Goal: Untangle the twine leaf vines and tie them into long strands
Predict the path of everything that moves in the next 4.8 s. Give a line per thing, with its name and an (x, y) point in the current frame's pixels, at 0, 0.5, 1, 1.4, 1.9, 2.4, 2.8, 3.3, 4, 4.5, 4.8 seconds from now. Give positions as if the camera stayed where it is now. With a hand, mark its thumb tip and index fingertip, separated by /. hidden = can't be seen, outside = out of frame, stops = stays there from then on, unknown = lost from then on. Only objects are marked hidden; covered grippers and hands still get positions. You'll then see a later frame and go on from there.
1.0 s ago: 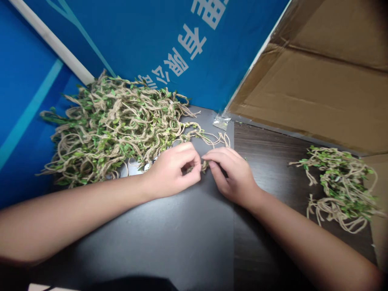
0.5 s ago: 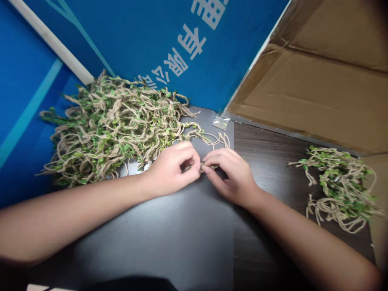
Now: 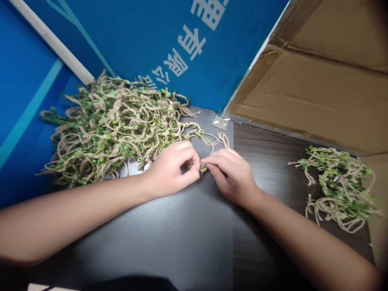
twine leaf vine strand: (204, 166) (205, 165) (205, 163) (204, 165) (204, 173) (204, 171) (212, 179) (218, 165) (200, 170) (204, 176) (217, 164)
left hand: (197, 164)/(196, 170) (193, 161)/(194, 166) (201, 165)/(196, 170) (198, 164)/(196, 169) (195, 166)/(195, 170) (195, 165)/(194, 171) (196, 167)/(193, 171) (193, 167)/(192, 172) (198, 159)/(197, 165) (202, 167)/(212, 163) (200, 161)/(203, 160)
right hand: (209, 164)/(202, 164) (199, 176)/(213, 176) (203, 172)/(210, 177) (202, 177)/(210, 182) (210, 200)/(208, 188) (206, 185)/(221, 198) (208, 218)/(204, 199) unknown

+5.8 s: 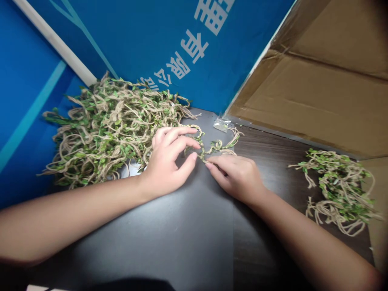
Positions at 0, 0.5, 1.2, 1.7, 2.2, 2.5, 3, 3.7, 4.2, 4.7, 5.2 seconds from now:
twine leaf vine strand: (207, 155) (208, 163) (209, 163) (207, 164) (207, 165) (207, 164) (206, 160) (206, 168) (206, 157) (206, 168) (206, 168)
left hand: (195, 154)/(198, 151) (206, 171)/(206, 167) (207, 169)/(203, 167) (206, 171)/(204, 164) (206, 172)/(203, 168) (203, 170)/(203, 168) stops
right hand: (210, 165)/(209, 163) (213, 170)/(209, 170) (217, 167)/(208, 164) (212, 171)/(211, 172) (213, 173)/(211, 177) (211, 172)/(209, 173) (209, 174)/(210, 175) (210, 171)/(211, 174) (208, 173)/(209, 173) (210, 171)/(211, 173) (212, 170)/(212, 173)

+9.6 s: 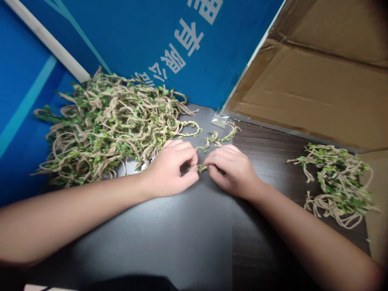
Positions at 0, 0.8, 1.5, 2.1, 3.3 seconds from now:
twine leaf vine strand: (202, 167) (204, 169) (205, 163) (203, 165) (207, 178)
left hand: (194, 167)/(192, 169) (198, 168)/(193, 170) (198, 156)/(193, 163) (202, 164)/(199, 170) (205, 170)/(191, 181)
right hand: (211, 165)/(205, 167) (210, 170)/(207, 172) (212, 166)/(210, 167) (204, 175)/(211, 176) (214, 183)/(212, 185)

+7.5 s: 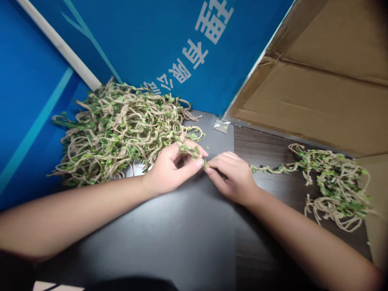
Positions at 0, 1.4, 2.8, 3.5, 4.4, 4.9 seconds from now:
twine leaf vine strand: (252, 169) (234, 168) (246, 156) (248, 156) stops
left hand: (205, 162)/(204, 157) (198, 148)/(191, 141) (203, 158)/(201, 150) (203, 161)/(200, 154) (201, 160)/(201, 162) (203, 163)/(203, 164)
right hand: (206, 170)/(206, 171) (217, 174)/(225, 182) (209, 164)/(209, 167) (210, 164)/(211, 167) stops

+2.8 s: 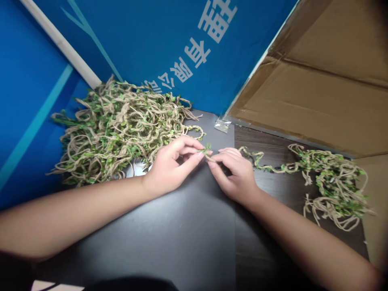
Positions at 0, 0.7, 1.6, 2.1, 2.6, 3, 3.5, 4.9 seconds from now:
twine leaf vine strand: (247, 156) (249, 156) (252, 157) (252, 157) (251, 158) (252, 158) (249, 157) (257, 162)
left hand: (204, 157)/(202, 150) (204, 160)/(201, 154) (202, 159)/(202, 161) (204, 162)/(204, 163) (204, 163)/(205, 164) (204, 161)/(203, 163) (193, 148)/(193, 152) (206, 163)/(204, 165)
right hand: (210, 163)/(210, 166) (211, 164)/(212, 167) (212, 163)/(213, 168) (211, 165)/(211, 169) (211, 165)/(211, 169) (212, 162)/(213, 167) (204, 172)/(205, 165) (211, 166)/(210, 164)

